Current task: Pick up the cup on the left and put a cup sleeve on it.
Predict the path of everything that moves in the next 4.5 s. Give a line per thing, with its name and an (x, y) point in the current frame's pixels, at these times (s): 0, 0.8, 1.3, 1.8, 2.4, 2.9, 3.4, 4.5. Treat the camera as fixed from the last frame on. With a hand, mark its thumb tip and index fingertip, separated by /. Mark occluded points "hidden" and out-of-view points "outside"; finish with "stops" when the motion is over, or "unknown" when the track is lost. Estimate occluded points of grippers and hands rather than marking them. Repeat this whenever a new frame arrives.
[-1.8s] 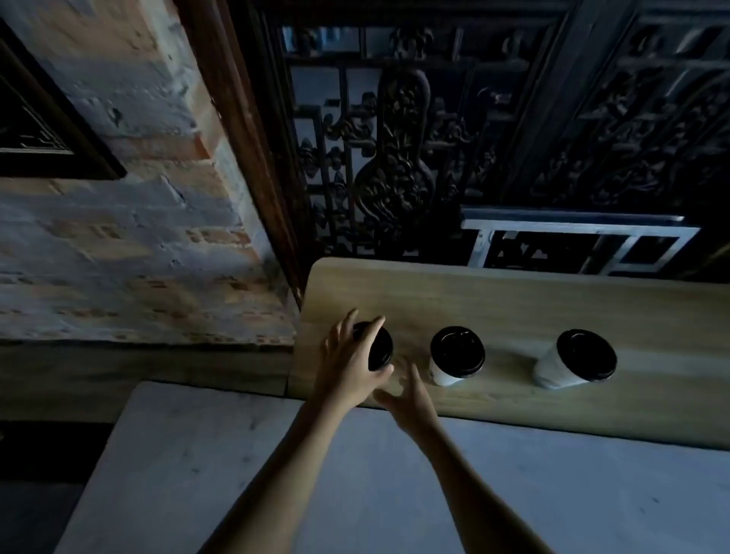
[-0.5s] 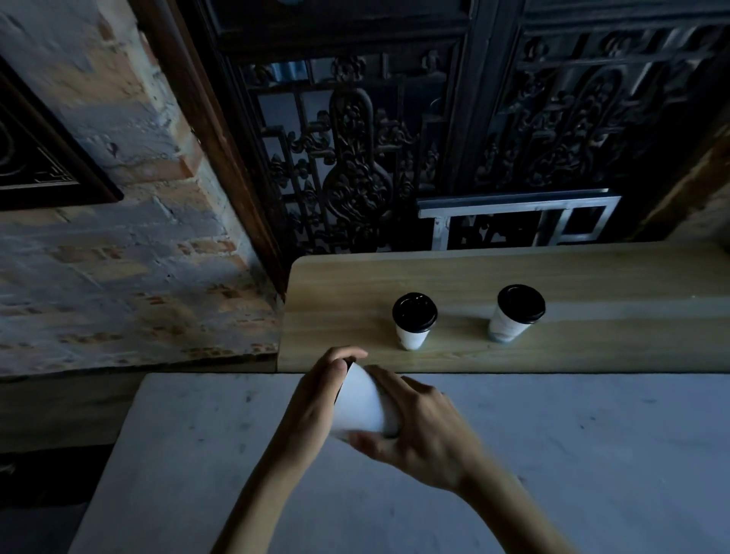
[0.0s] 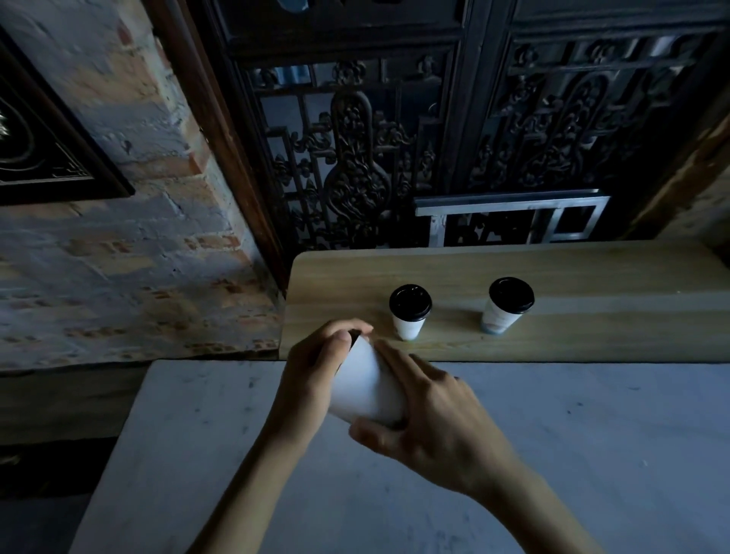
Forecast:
white paper cup with black lid: (367, 386) (398, 431) (398, 430) (391, 426) (391, 447) (405, 451) (413, 387) (415, 379)
left hand: (348, 338)/(371, 328) (372, 334)/(402, 330) (352, 332)/(389, 324) (360, 330)/(389, 329) (356, 337)/(384, 345) (359, 353)/(391, 342) (334, 345)/(379, 337) (390, 372)/(430, 357)
right hand: (346, 430)/(368, 327) (392, 426)/(381, 389) (409, 420)/(382, 402) (372, 452)/(391, 371) (388, 449)/(384, 392) (405, 443)/(389, 397) (438, 427)/(464, 312) (390, 362)/(424, 290)

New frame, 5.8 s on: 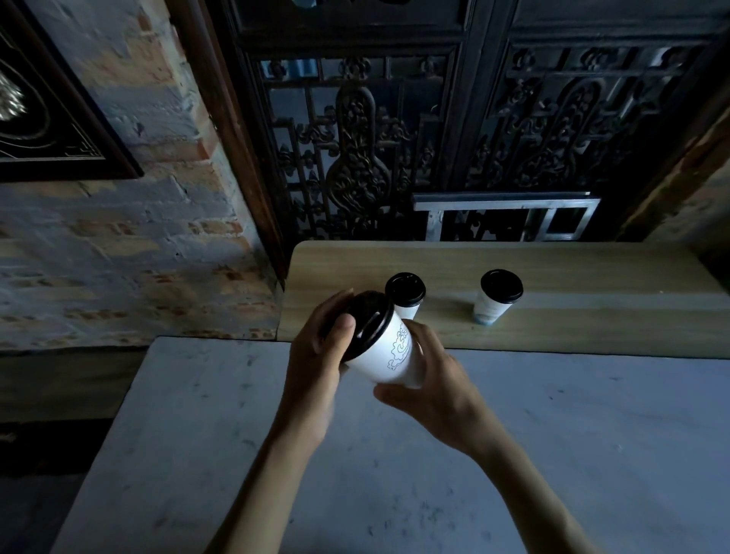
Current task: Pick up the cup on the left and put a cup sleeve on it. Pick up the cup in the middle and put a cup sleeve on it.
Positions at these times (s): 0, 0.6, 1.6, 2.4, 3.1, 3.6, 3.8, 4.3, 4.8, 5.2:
white paper cup with black lid: (382, 343) (365, 379) (327, 435) stops
white paper cup with black lid: (405, 294) (405, 294) (405, 294) (405, 294) (412, 289) (404, 290) (403, 287) (416, 302) (437, 311) (445, 319)
left hand: (355, 319)/(359, 294) (342, 358)/(340, 328) (303, 436)/(313, 416) (323, 366)/(318, 345) (423, 300)/(422, 267) (412, 286)/(406, 272) (404, 274)/(404, 267) (394, 274)/(411, 277) (412, 281)/(430, 282) (424, 285)/(440, 286)
right hand: (377, 392)/(391, 322) (373, 366)/(364, 350) (338, 442)/(334, 415) (377, 388)/(376, 376) (398, 316)/(415, 296) (394, 321)/(405, 301) (397, 320)/(407, 293) (404, 335)/(413, 286) (423, 345)/(427, 283) (430, 354)/(438, 287)

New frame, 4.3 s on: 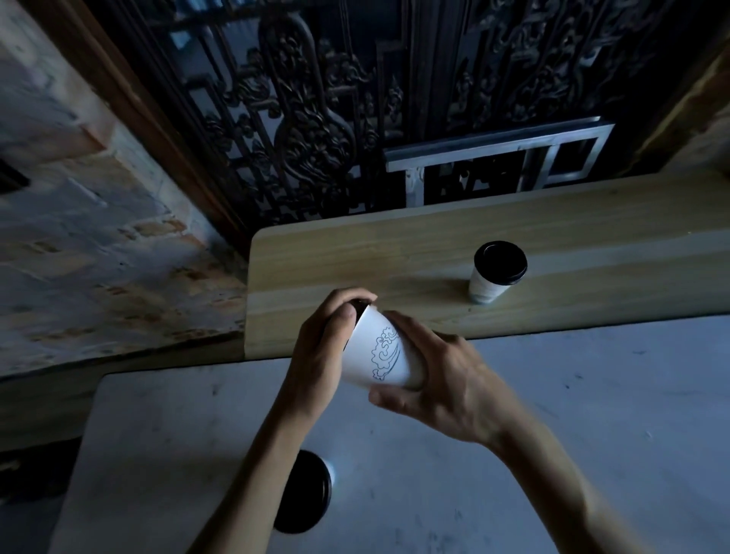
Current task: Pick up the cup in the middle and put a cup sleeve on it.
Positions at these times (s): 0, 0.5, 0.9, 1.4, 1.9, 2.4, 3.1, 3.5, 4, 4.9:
white paper cup with black lid: (380, 350) (402, 386) (414, 400) (416, 418) (422, 452) (415, 472) (418, 492) (431, 512) (432, 469) (467, 444)
left hand: (348, 305)/(375, 300) (364, 337)/(396, 321) (381, 349)/(411, 330) (386, 344)/(411, 331) (358, 339)/(400, 332) (364, 349)/(403, 351) (370, 358)/(408, 367) (376, 374)/(412, 360) (348, 365)/(392, 357) (401, 413)/(465, 417)
right hand: (369, 398)/(380, 310) (389, 445)/(392, 324) (402, 458)/(407, 331) (390, 449)/(394, 357) (428, 425)/(391, 426) (425, 464)/(397, 418) (421, 509)/(402, 436) (438, 542)/(410, 431) outside/(472, 396) (474, 517)/(489, 311)

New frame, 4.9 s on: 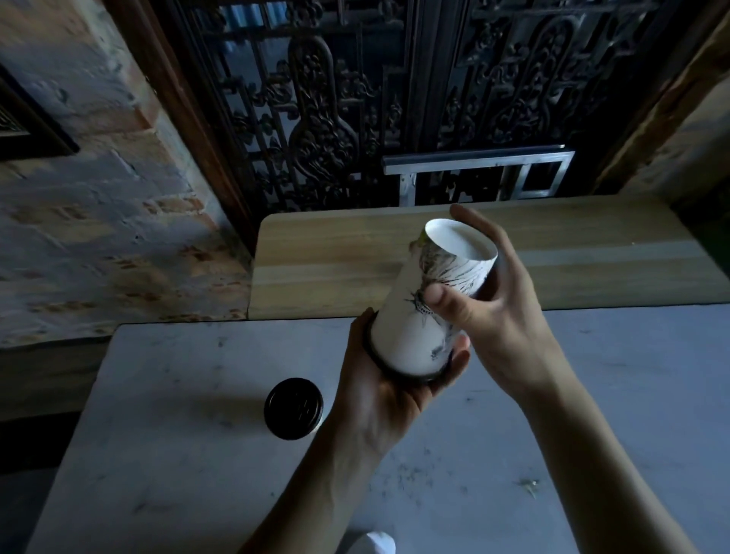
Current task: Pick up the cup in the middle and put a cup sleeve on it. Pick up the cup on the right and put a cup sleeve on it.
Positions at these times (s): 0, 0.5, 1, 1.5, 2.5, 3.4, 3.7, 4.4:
white paper cup with black lid: (430, 302) (439, 298) (446, 298) (447, 304) (410, 355) (400, 427) (401, 416) (405, 414)
left hand: (387, 305)/(431, 303) (385, 307)/(444, 307) (388, 304)/(451, 316) (378, 306)/(428, 312) (375, 335)/(381, 326) (381, 411)/(389, 403) (380, 412)/(389, 401) (385, 399)/(376, 380)
right hand: (427, 288)/(447, 214) (432, 279)/(440, 237) (448, 268)/(451, 244) (456, 276)/(443, 272) (422, 365)/(431, 321) (414, 409)/(397, 403) (416, 392)/(397, 395) (439, 387)/(428, 384)

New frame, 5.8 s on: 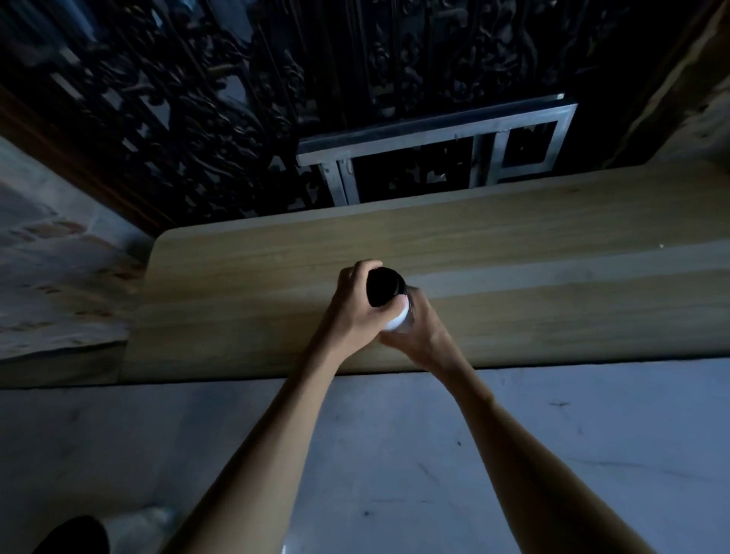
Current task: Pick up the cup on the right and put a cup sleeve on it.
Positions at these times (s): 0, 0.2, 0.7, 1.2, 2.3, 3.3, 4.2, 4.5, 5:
white paper cup with black lid: (389, 299) (390, 336) outside hidden hidden hidden hidden hidden hidden
left hand: (401, 299)/(381, 266) (393, 314)/(380, 301) (340, 450)/(404, 443) outside outside outside outside outside/(412, 553) outside
right hand: (372, 336)/(393, 297) (383, 378)/(403, 326) outside/(390, 463) outside outside unknown

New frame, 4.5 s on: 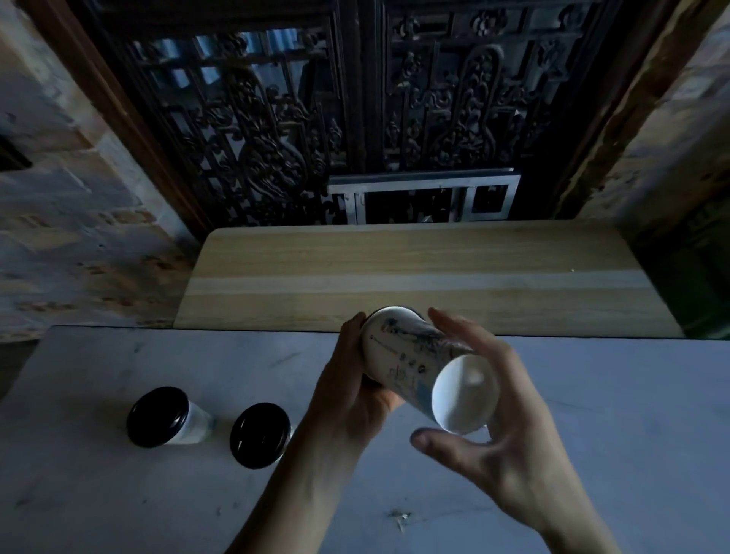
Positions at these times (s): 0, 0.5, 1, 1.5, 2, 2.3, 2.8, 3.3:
white paper cup with black lid: (428, 369) (443, 333) (443, 340) (421, 363) (412, 373) (403, 396) (392, 429) (392, 460)
left hand: (372, 319)/(402, 324) (407, 344)/(451, 346) (392, 339)/(439, 343) (392, 323)/(397, 309) (395, 358)/(392, 334) (393, 374)/(390, 352) (373, 423)/(374, 404) (377, 466)/(381, 438)
right hand: (408, 448)/(439, 324) (447, 310)/(453, 262) (441, 330)/(468, 257) (430, 406)/(430, 333) (403, 416)/(420, 348) (421, 391)/(402, 368) (404, 442)/(398, 408) (402, 470)/(401, 440)

